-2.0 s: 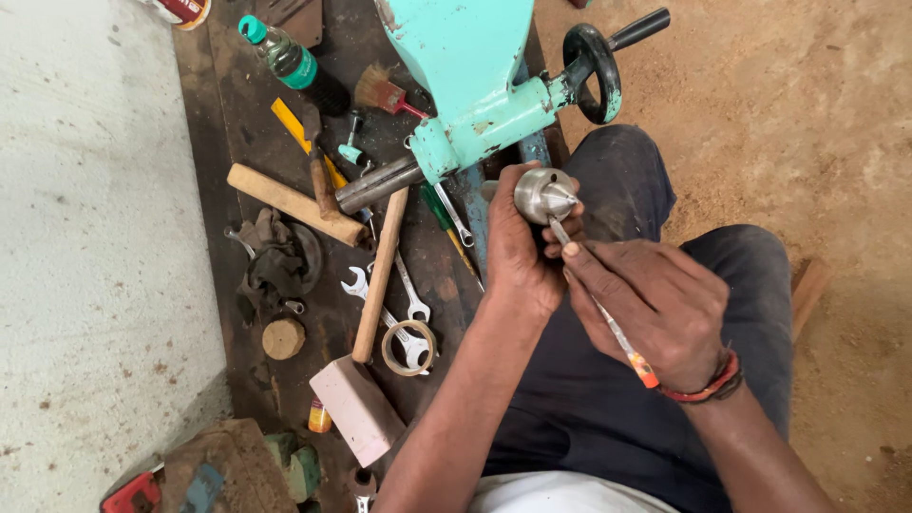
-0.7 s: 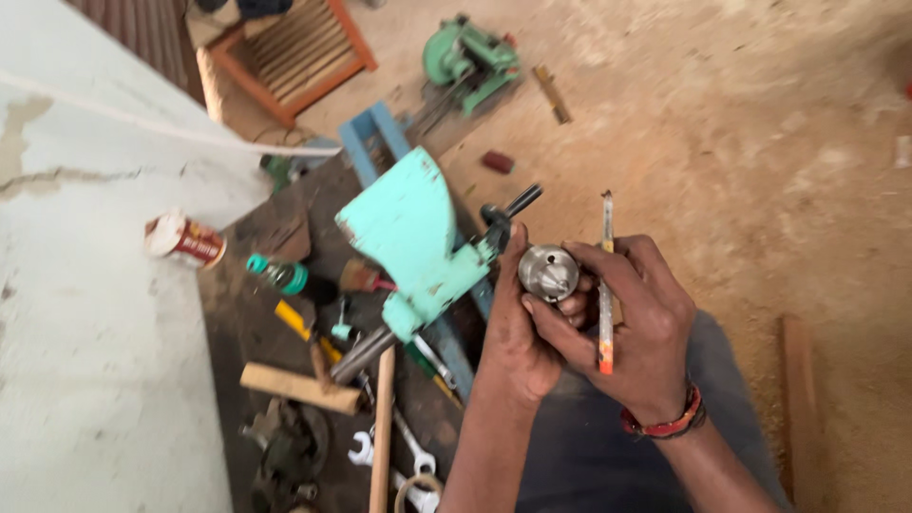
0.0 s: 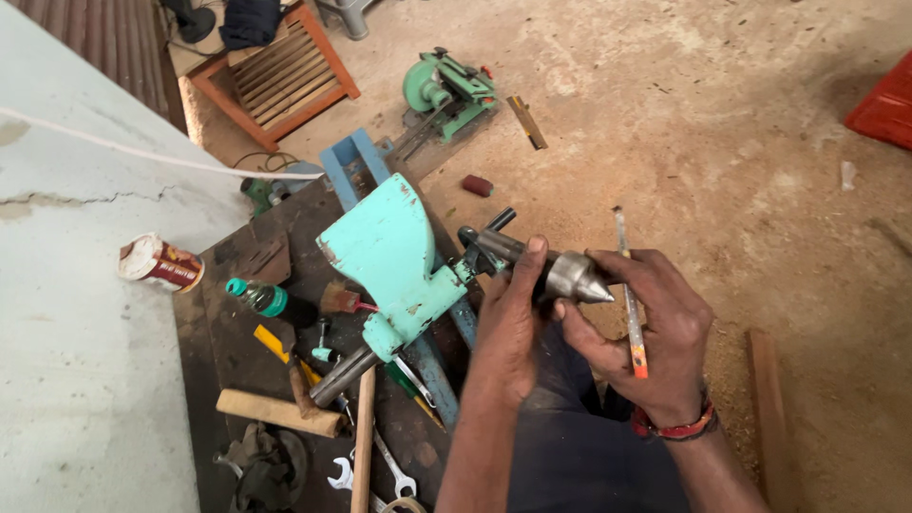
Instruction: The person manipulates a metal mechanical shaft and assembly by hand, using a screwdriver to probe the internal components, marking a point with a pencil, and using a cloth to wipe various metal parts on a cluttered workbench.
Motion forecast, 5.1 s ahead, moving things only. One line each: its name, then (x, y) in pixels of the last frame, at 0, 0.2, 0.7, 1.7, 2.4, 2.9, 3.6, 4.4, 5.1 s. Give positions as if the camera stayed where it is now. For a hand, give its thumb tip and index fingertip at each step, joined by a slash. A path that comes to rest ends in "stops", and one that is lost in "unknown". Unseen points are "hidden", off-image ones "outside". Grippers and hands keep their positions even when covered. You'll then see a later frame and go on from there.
steel lathe center with conical tip: (559, 271) (529, 275) (388, 311) (237, 433) (364, 446) (357, 438) (347, 424) stops
thin pencil-like stick with orange end: (628, 294) (603, 288) (509, 285) (362, 410) stops
screwdriver with green handle and yellow shaft: (419, 399) (419, 399) (413, 392) (404, 382) (398, 404) (357, 429) (367, 452) (345, 461) outside
hammer with wooden handle: (363, 439) (363, 439) (363, 439) (363, 439) (363, 439) (363, 439) (363, 439) (363, 439) (345, 436)
left hand: (533, 240)/(554, 256) (503, 252)/(515, 253) (404, 296)/(408, 286) (228, 418)/(251, 413) (364, 420)/(376, 440) (313, 420)/(333, 396) (325, 421)/(338, 433) (335, 444)/(361, 441) (366, 482)/(357, 483)
right hand: (567, 301)/(602, 253) (548, 305)/(567, 258) (506, 317)/(501, 275) (418, 391)/(420, 379) (400, 385)/(407, 391) (370, 437)/(361, 426) (363, 455)/(394, 477) (360, 452)/(380, 448) (387, 442)/(406, 428)

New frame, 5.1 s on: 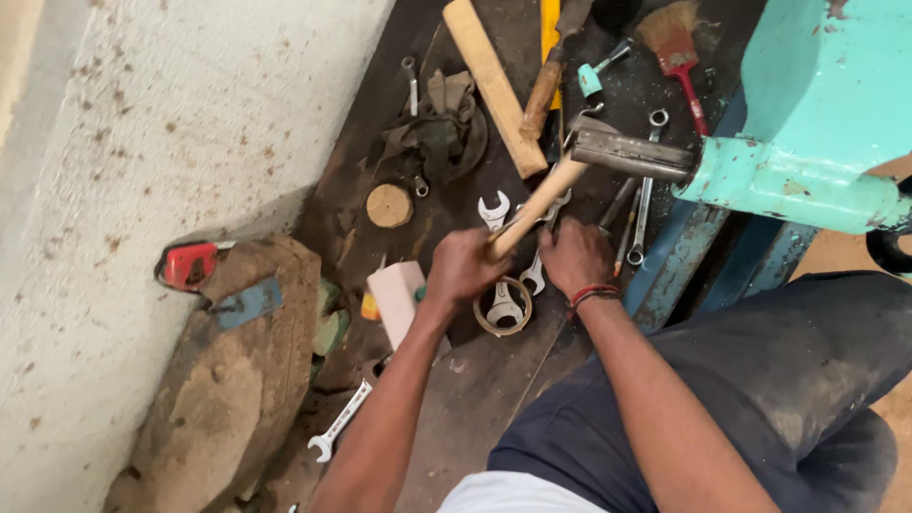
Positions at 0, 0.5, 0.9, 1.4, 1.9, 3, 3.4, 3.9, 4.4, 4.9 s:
screwdriver with green handle and yellow shaft: (439, 282) (440, 207) (487, 172) (509, 136) (489, 222) (598, 178) (624, 194) (587, 195) (560, 193) (559, 196)
hammer with wooden handle: (539, 204) (463, 162) (471, 163) (465, 206) stops
flat yellow metal blade: (550, 57) (550, 57) (550, 57) (550, 57) (527, 151) (687, 283) (638, 308) (650, 332) (633, 285) (605, 287)
left hand: (511, 259)/(497, 244) (475, 214)/(451, 213) (506, 162)/(490, 165) (535, 132)/(510, 155) (521, 180)/(521, 185) (616, 127)/(595, 120) (656, 163)/(639, 128) (593, 160)/(576, 131) (565, 162)/(553, 133) (544, 146)/(530, 130)
right hand: (540, 232)/(563, 238) (561, 152)/(572, 159) (558, 168)/(558, 189) (558, 185)/(557, 193) (546, 209)/(532, 213) (649, 299)/(664, 269) (611, 332)/(630, 264) (639, 354)/(656, 279) (613, 336)/(624, 260) (606, 323)/(617, 249)

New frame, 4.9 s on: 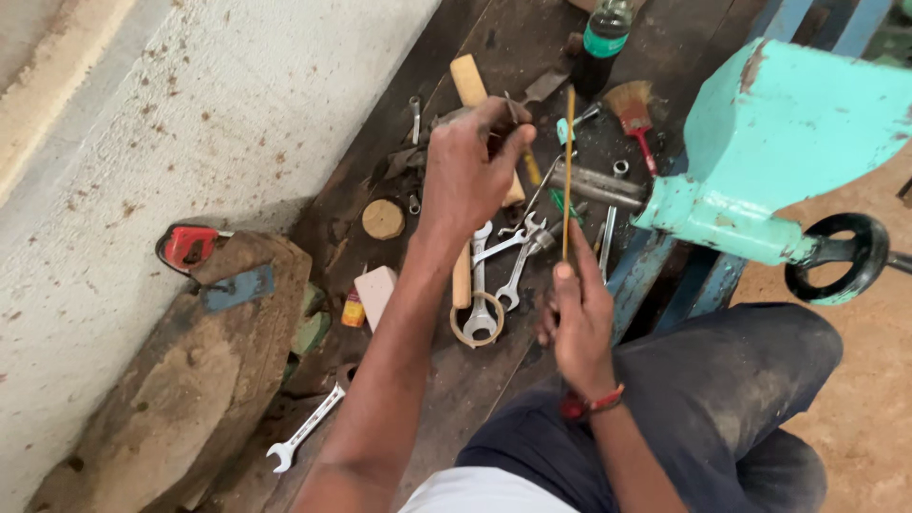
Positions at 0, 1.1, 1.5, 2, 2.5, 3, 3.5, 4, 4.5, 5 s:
screwdriver with green handle and yellow shaft: (534, 171) (545, 160) (517, 129) (567, 217) (613, 220) (571, 211) (566, 225) (585, 189) (608, 192) (658, 173)
flat yellow metal blade: (566, 235) (501, 235) stops
left hand: (526, 132)/(517, 121) (556, 172)/(557, 137) (532, 143)/(511, 136) (593, 222)/(582, 209) (628, 221)/(622, 215) (598, 212)/(596, 198) (590, 241)/(611, 204) (575, 142)/(568, 142) (609, 155)/(604, 163) (545, 259)/(537, 220)
right hand: (566, 271)/(576, 224) (534, 254)/(548, 244) (538, 250)/(544, 247) (633, 207)/(616, 209) (708, 218)/(676, 219) (628, 226)/(604, 212) (605, 241)/(597, 238) (630, 230)/(620, 221) (643, 234)/(635, 226) (686, 231)/(672, 225)

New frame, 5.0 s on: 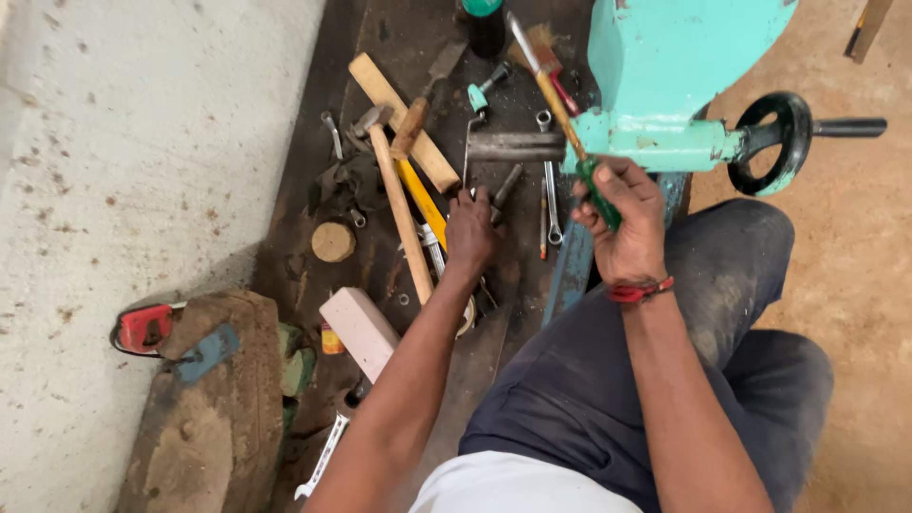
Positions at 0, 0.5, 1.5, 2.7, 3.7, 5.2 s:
steel lathe center with conical tip: (499, 201) (458, 203) (498, 188) (491, 175) (497, 159) (495, 151)
screwdriver with green handle and yellow shaft: (561, 118) (580, 117) (600, 160) (582, 235) (584, 253) (578, 244)
left hand: (505, 232)/(485, 197) (447, 216)/(443, 194) (466, 149)/(508, 137) (475, 133)/(495, 153) (498, 115)/(507, 148) (509, 119)/(513, 143)
right hand: (607, 168)/(594, 166) (627, 178)/(613, 164) (606, 226)/(599, 211) (614, 292)/(610, 251) (609, 301)/(619, 275) (605, 294)/(616, 255)

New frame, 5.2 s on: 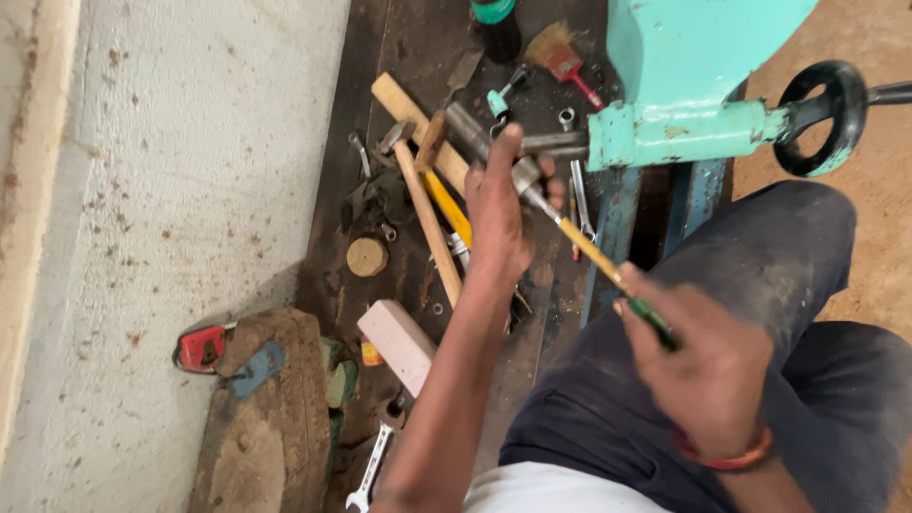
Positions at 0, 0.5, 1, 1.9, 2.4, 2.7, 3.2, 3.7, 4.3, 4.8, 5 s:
steel lathe center with conical tip: (506, 161) (508, 163) (508, 159) (500, 142) (490, 141) (488, 145) (480, 141) (482, 140) (480, 140) (471, 139) (520, 151)
screwdriver with green handle and yellow shaft: (593, 254) (599, 257) (601, 265) (588, 270) (587, 268) (584, 265) (578, 265) (579, 270) (577, 261) (612, 255) (709, 219)
left hand: (516, 130)/(522, 153) (510, 125)/(520, 151) (476, 140)/(520, 152) (469, 125)/(512, 134) (458, 123)/(503, 132) (451, 124)/(496, 132) (445, 121)/(491, 129) (448, 121)/(495, 129) (441, 120)/(487, 123) (435, 117)/(485, 122) (484, 138)/(542, 146)
right hand: (624, 305)/(634, 264) (636, 319)/(649, 281) (655, 304)/(631, 294) (638, 317)/(612, 300) (634, 302)/(608, 284) (626, 306)/(620, 294) (635, 285)/(596, 282) (638, 295)/(586, 314) (615, 308)/(614, 294) (631, 314)/(627, 305) (657, 272)/(666, 286)

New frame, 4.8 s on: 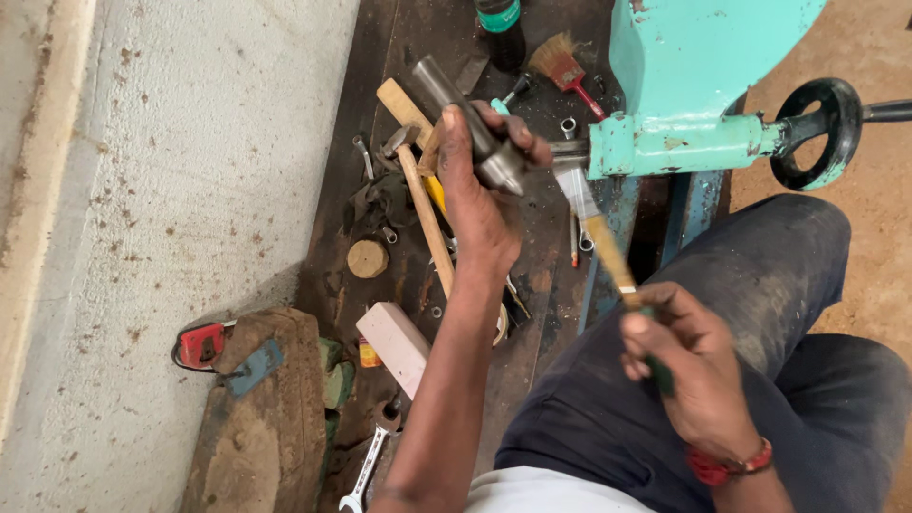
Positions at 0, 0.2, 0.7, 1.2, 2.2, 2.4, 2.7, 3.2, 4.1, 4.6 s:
steel lathe center with conical tip: (480, 141) (528, 154) (697, 227) (632, 201) (871, 183) (906, 181) outside (890, 187) (701, 158) (691, 151)
screwdriver with green handle and yellow shaft: (614, 262) (712, 229) (852, 177) outside outside outside outside outside (906, 237) (891, 238)
left hand: (445, 118)/(494, 125) (494, 140)/(551, 150) (684, 254)/(718, 237) (593, 147)/(693, 164) (824, 94)/outside (867, 83)/outside (882, 82)/outside (850, 99)/outside (669, 95)/(738, 113) (673, 94)/(717, 108)
right hand: (632, 321)/(628, 312) (659, 280)/(667, 294) (664, 274)/(730, 257) (689, 232)/(776, 234) outside outside outside outside (911, 301)/(808, 247) outside/(796, 243)

